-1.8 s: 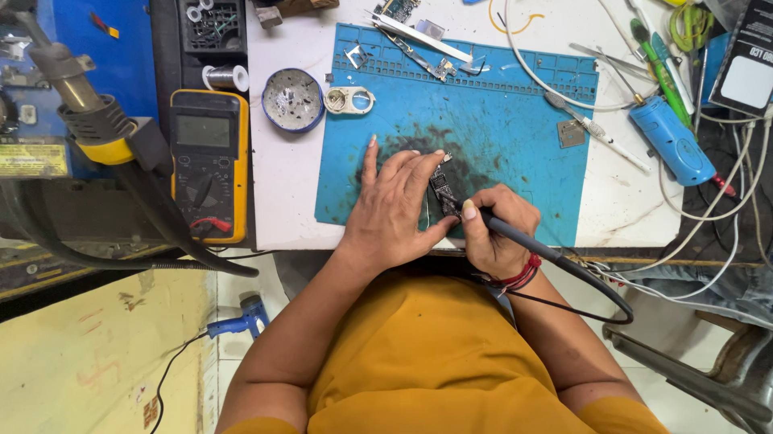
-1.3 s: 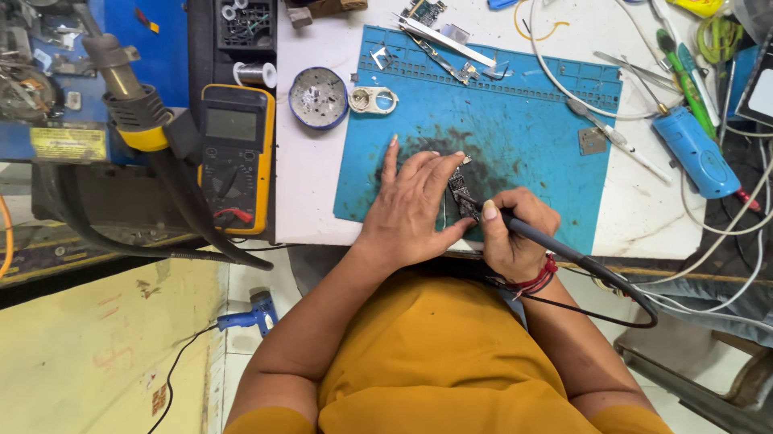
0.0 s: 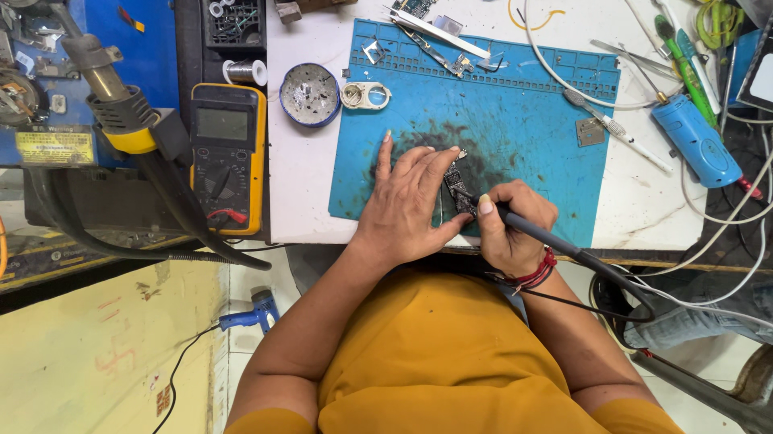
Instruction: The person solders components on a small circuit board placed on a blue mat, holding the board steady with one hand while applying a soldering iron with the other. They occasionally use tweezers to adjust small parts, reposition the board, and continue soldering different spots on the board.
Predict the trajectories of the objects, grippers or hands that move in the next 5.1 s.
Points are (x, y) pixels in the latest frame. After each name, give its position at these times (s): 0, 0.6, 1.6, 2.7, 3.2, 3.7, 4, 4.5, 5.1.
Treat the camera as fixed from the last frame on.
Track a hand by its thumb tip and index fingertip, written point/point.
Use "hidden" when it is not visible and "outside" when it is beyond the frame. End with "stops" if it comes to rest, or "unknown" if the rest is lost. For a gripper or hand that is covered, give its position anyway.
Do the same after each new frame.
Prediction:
dark grey soldering iron: (531, 230) (543, 207) (594, 170) (514, 239) (514, 236) (514, 236) (516, 238) (480, 219) (495, 221)
left hand: (465, 221)/(453, 148) (456, 218)/(453, 149) (444, 199)/(445, 157) (441, 195)/(446, 155) (441, 195)/(446, 157) (441, 195)/(446, 157) (441, 194)/(446, 155) (438, 193)/(445, 156) (426, 99)/(444, 63)
right hand: (484, 196)/(491, 201) (519, 181)/(524, 173) (608, 155)/(587, 154) (479, 205)/(486, 206) (478, 203)/(485, 202) (477, 203)/(484, 202) (479, 203)/(485, 202) (463, 194)/(469, 170) (469, 190)/(484, 166)

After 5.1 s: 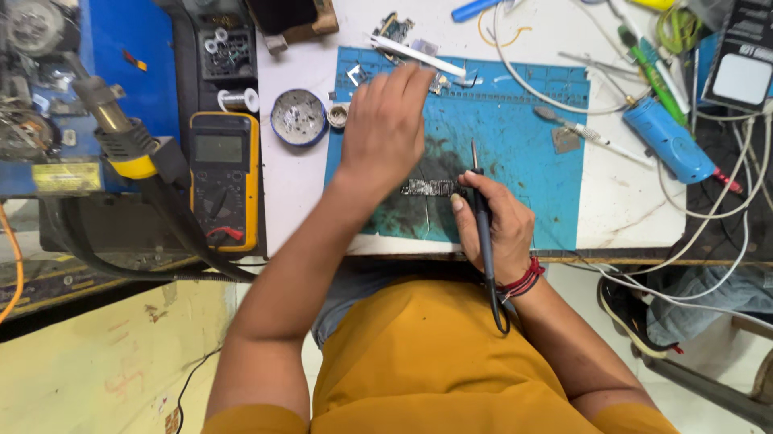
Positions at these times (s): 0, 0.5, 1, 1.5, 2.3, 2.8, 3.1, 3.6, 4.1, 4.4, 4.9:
dark grey soldering iron: (484, 227) (483, 226) (487, 232) (487, 229) (486, 229) (485, 230) (484, 229) (487, 228) (496, 236) (509, 242) (506, 243)
silver metal tweezers: (419, 57) (417, 39) (337, 169) (250, 157) (250, 136) (245, 135) (247, 134) (237, 137) (372, 176) (387, 184) (391, 185)
left hand: (411, 114)/(425, 80) (395, 44)/(402, 32) (362, 169)/(353, 159) (276, 136)/(269, 134) (269, 117)/(264, 116) (265, 115)/(262, 115) (270, 112)/(265, 111) (258, 116)/(253, 117) (401, 173)/(393, 173) (416, 181)/(407, 180) (418, 183)/(412, 182)
right hand: (458, 198)/(470, 174) (455, 201)/(468, 177) (458, 203)/(471, 179) (459, 203)/(472, 179) (456, 205)/(470, 181) (456, 204)/(470, 180) (455, 205)/(469, 181) (460, 203)/(473, 179) (462, 207)/(471, 185) (474, 209)/(477, 201) (468, 211)/(470, 208)

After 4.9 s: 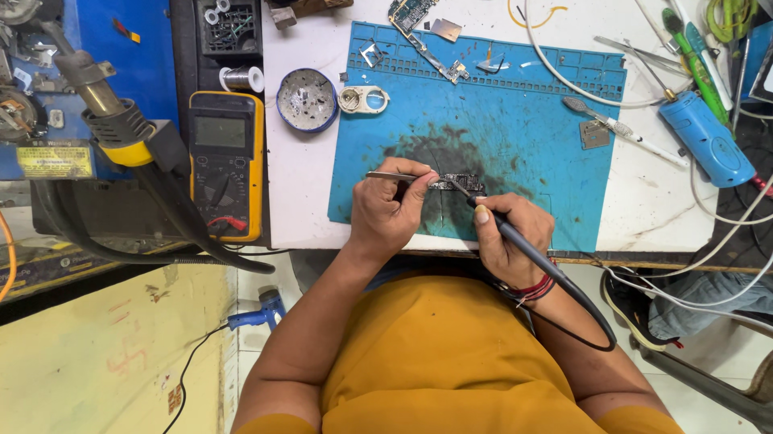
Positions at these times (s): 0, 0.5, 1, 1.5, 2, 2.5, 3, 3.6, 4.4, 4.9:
dark grey soldering iron: (519, 241) (519, 241) (521, 240) (483, 219) (499, 220) (491, 219) (521, 230) (530, 248) stops
silver metal tweezers: (402, 177) (403, 177) (403, 178) (372, 208) (385, 186) (382, 186) (382, 201) (404, 174) stops
left hand: (431, 175)/(424, 174) (432, 177)/(424, 174) (432, 175)/(423, 173) (402, 201)/(389, 193) (414, 179)/(407, 176) (412, 180)/(403, 173) (416, 198)/(411, 184) (432, 174)/(428, 170) stops
right hand: (481, 206)/(483, 203) (481, 205)/(483, 204) (484, 202)/(485, 195) (464, 197)/(467, 173) (475, 193)/(483, 172) (461, 199)/(490, 169) (484, 203)/(497, 186) (481, 209)/(487, 206) stops

